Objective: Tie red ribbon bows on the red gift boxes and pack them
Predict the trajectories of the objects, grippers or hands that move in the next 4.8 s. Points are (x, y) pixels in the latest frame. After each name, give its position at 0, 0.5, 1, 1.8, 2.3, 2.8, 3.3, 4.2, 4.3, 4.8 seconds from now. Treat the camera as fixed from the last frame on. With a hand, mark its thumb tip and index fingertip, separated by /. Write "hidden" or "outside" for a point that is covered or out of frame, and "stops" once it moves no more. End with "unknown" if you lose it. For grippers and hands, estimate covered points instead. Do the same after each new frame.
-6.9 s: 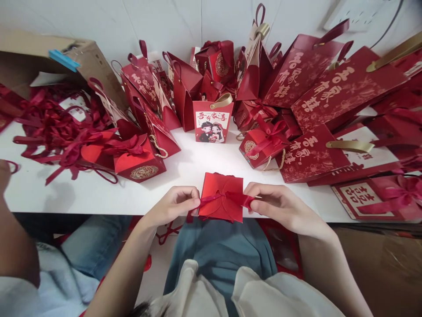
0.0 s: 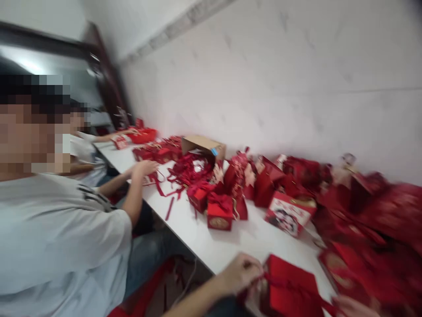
left hand: (258, 256)/(255, 267) (282, 275)/(264, 280) (273, 268)/(258, 274) (279, 270)/(274, 276) (290, 272)/(282, 274) (293, 259)/(305, 275) (288, 269)/(293, 274) (295, 272)/(298, 287) stops

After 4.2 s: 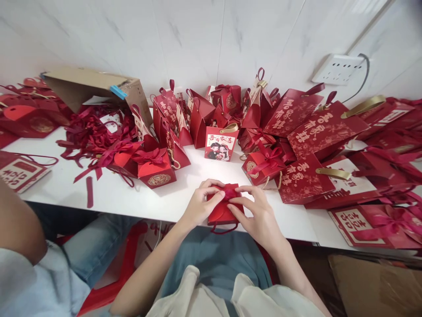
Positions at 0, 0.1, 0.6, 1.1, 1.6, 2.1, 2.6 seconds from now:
left hand: (224, 192)/(226, 201) (223, 191)/(225, 202) (224, 191)/(226, 203) (224, 192)/(227, 203) (223, 193)/(223, 202) (212, 199)/(211, 202) (215, 197)/(208, 207)
right hand: (232, 203)/(230, 201) (231, 204)/(229, 200) (229, 201)/(229, 199) (230, 201)/(228, 200) (234, 201)/(230, 202) (247, 202)/(246, 204) (232, 205)/(240, 212)

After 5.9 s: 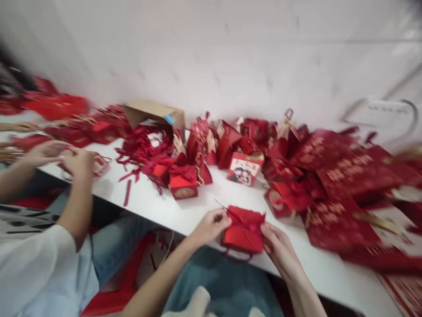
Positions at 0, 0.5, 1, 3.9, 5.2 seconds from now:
small red gift box with ribbon: (243, 231) (245, 231) (244, 231) (239, 218) (246, 234)
left hand: (238, 225)/(226, 232) (235, 221)/(222, 226) (228, 213)/(226, 209) (243, 180)/(244, 186) (250, 221)/(259, 223)
right hand: (259, 227)/(258, 240) (265, 226)/(268, 240) (272, 220)/(270, 232) (248, 190)/(247, 196) (250, 200)/(246, 195)

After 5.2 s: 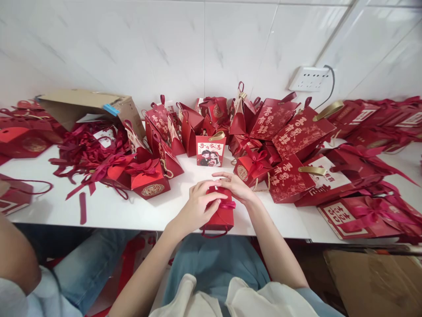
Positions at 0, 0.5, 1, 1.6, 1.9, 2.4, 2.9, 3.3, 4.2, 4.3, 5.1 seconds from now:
small red gift box with ribbon: (218, 211) (216, 209) (214, 211) (215, 211) (215, 211) (215, 214) (217, 212) (212, 206) (225, 196) (231, 196) (285, 206)
left hand: (217, 199)/(226, 198) (211, 193)/(215, 183) (200, 200)/(192, 213) (187, 197)/(195, 200) (156, 197)/(171, 199) (190, 213)/(187, 221) (198, 232)/(197, 241) (202, 237)/(203, 246) (203, 193)/(201, 196) (216, 202)/(215, 205) (294, 231)/(302, 238)
right hand: (215, 180)/(213, 176) (234, 197)/(240, 215) (229, 200)/(238, 214) (236, 217)/(238, 210) (251, 198)/(257, 190) (223, 241)/(234, 195) (222, 227)/(232, 192) (217, 221)/(225, 185) (230, 219)/(246, 174) (235, 222)/(255, 176) (291, 233)/(343, 194)

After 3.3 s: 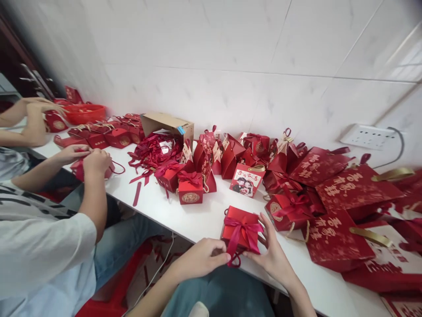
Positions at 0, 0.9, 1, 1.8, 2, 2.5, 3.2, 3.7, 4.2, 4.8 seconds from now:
small red gift box with ribbon: (240, 231) (260, 224) (268, 225) (332, 260) (329, 261) (302, 242) (280, 242) (319, 241) (323, 258) (330, 286)
left hand: (231, 255)/(228, 266) (245, 211)/(242, 214) (258, 223)/(256, 224) (344, 284)/(354, 292) (312, 232)/(311, 236) (236, 191)/(243, 198) (261, 208)/(257, 218) (264, 215)/(262, 221) (265, 220)/(261, 225) (268, 217)/(264, 225)
right hand: (245, 248)/(259, 214) (264, 248)/(289, 208) (269, 252)/(299, 212) (338, 293)/(415, 267) (343, 295)/(421, 271) (311, 265)/(352, 242) (285, 260)/(316, 231) (319, 267)/(383, 253) unknown

